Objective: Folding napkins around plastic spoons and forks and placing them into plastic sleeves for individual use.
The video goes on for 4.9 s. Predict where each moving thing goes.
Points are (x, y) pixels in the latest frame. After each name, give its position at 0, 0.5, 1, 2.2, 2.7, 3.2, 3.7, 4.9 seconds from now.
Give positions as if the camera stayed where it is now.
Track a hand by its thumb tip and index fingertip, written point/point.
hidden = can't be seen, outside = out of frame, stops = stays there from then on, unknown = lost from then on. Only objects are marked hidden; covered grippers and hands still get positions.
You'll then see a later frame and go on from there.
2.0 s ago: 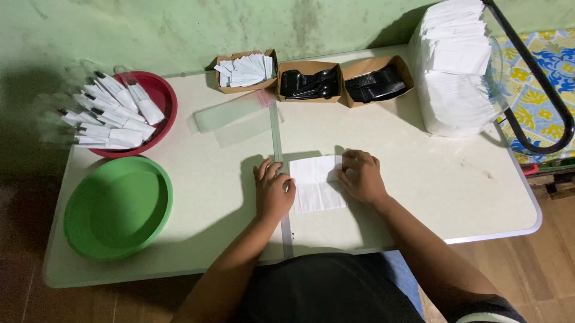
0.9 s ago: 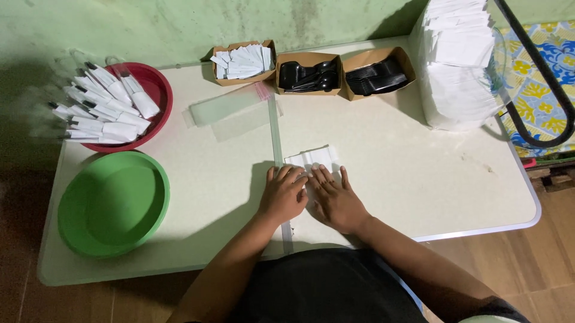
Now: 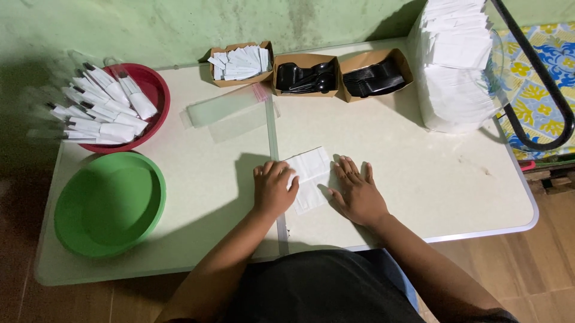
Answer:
white paper napkin: (309, 179) (313, 180) (312, 181) (318, 158) stops
left hand: (295, 178)/(293, 174) (298, 176)/(290, 165) (290, 176)/(287, 163) (299, 182)/(300, 181) (297, 184)/(299, 183) stops
right hand: (329, 191)/(334, 165) (336, 185)/(337, 165) (324, 167)/(324, 162) (319, 181)/(317, 172) (305, 160)/(293, 152) (311, 159)/(301, 143) (308, 157)/(298, 141) (323, 183)/(322, 177)

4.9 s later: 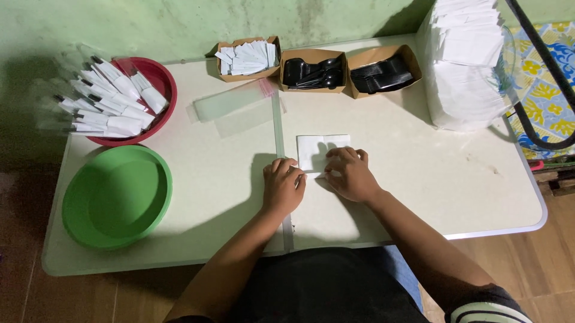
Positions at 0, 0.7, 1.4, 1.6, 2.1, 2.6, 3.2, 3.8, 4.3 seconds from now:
left hand: (302, 176)/(301, 177) (299, 176)/(297, 179) (299, 178)/(302, 178) (300, 177)/(303, 178) (302, 177)/(303, 177) (302, 178)/(303, 177) (301, 178)/(303, 177) (298, 145)/(292, 130) (297, 147)/(299, 138)
right hand: (329, 178)/(328, 172) (345, 177)/(346, 172) (345, 177)/(348, 168) (341, 180)/(340, 164) (314, 212)/(314, 181) (308, 212)/(310, 181) (311, 201)/(314, 174) (312, 202)/(320, 178) (312, 204)/(320, 181)

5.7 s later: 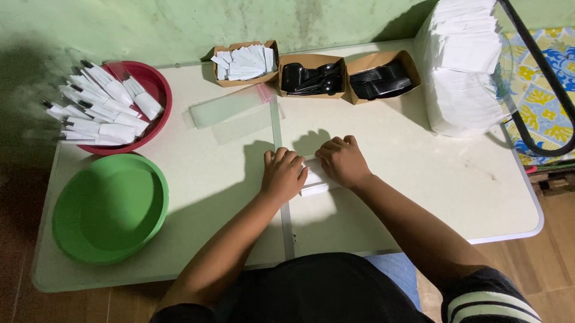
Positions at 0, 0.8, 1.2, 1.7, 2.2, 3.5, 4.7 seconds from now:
white paper napkin: (318, 175) (312, 173) (322, 174) (319, 177) (321, 178) (313, 184) (310, 186)
left hand: (306, 168)/(303, 162) (313, 188)/(300, 164) (310, 188)/(302, 164) (308, 187)/(301, 165) (307, 187)/(302, 169) (307, 188)/(306, 178) (307, 188)/(307, 183)
right hand: (323, 158)/(322, 158) (317, 178)/(311, 157) (331, 153)/(327, 148) (319, 158)/(318, 151) (319, 160)/(318, 157) (321, 184)/(319, 181) (323, 186)/(320, 183)

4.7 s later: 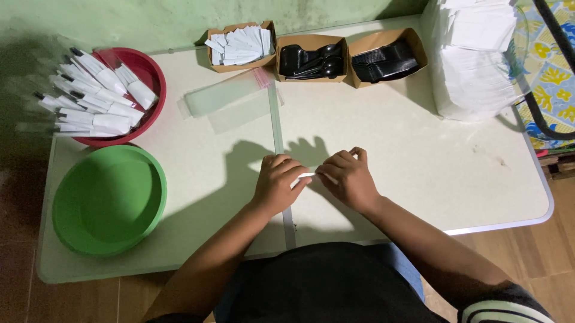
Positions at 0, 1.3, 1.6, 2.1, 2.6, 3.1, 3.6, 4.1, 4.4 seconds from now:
white paper napkin: (311, 175) (295, 175) (291, 176) (290, 176) (280, 154) (279, 150) (280, 149) (286, 152) (290, 154)
black plastic spoon: hidden hidden hidden hidden (366, 131) (409, 157) (327, 157) (312, 165) (315, 165)
left hand: (307, 177)/(307, 172) (283, 156)/(289, 152) (281, 154)/(286, 152) (280, 155)/(286, 155) (262, 135)/(267, 129) (258, 132)/(265, 121) (264, 133)/(269, 123) (274, 139)/(282, 127) (282, 140)/(289, 129)
right hand: (324, 175)/(321, 172) (323, 129)/(325, 130) (338, 60)/(338, 54) (348, 48)/(350, 46) (386, 106)/(383, 114) (410, 132)/(406, 131) (325, 165)/(316, 140) (308, 167)/(322, 137) (307, 169)/(320, 140)

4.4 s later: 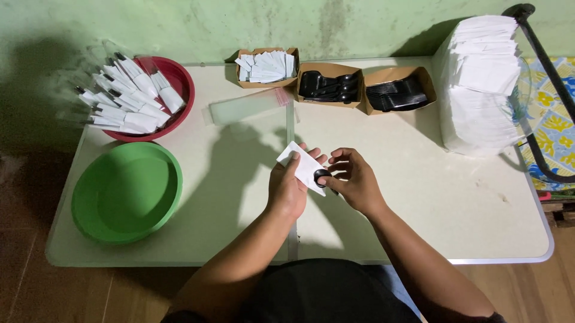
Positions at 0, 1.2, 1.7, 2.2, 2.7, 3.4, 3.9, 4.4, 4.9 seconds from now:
white paper napkin: (303, 168) (297, 167) (298, 169) (307, 171) (310, 173) (304, 172) (309, 167) (302, 166) (305, 180)
left hand: (297, 154)/(304, 145) (288, 156)/(295, 149) (286, 156)/(293, 149) (312, 165)/(312, 151) (316, 169)/(316, 154) (315, 172)/(316, 160) (311, 172)/(303, 155) (298, 173)/(310, 183) (288, 171)/(297, 178)
right hand: (317, 183)/(332, 158) (315, 179)/(329, 170) (319, 182)/(334, 171) (316, 184)/(331, 169) (318, 185)/(327, 169) (337, 181)/(343, 168) (324, 171)/(324, 168) (311, 181)/(308, 177) (358, 116)/(357, 110)

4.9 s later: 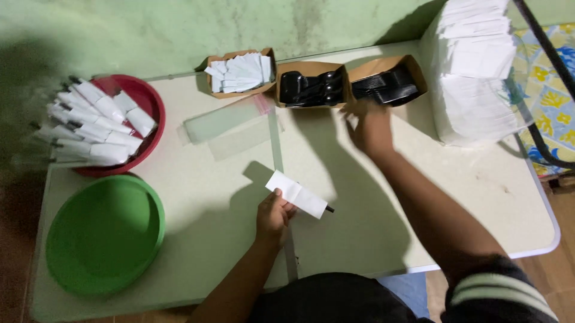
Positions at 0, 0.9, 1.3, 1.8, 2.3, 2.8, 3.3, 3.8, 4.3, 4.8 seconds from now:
white paper napkin: (296, 195) (294, 194) (286, 186) (296, 191) (304, 197) (314, 207) (347, 202) (349, 206) (320, 174) (317, 179)
black plastic fork: hidden hidden (331, 202) (333, 207) (332, 209) (333, 224) (358, 219) (355, 221) (336, 190) (333, 193)
clear plastic sleeve: (244, 141) (244, 141) (244, 141) (244, 141) (244, 141) (244, 141) (244, 141) (258, 145) (279, 180) (283, 182)
left hand: (277, 188)/(288, 192) (276, 181)/(285, 195) (272, 185)/(286, 175) (286, 192)/(297, 178) (299, 196)/(309, 185) (309, 204)/(317, 206) (278, 154)/(267, 139) (271, 151)/(273, 154) (292, 180)/(296, 185) (294, 183)/(292, 185)
right hand: (345, 118)/(343, 112) (365, 106)/(360, 102) (345, 211)/(337, 204) (343, 214)/(335, 207) (333, 214)/(335, 210) (329, 212)/(336, 196) (345, 200)/(343, 196) (347, 201)/(343, 196) (324, 181)/(324, 174) (323, 184)/(323, 177)

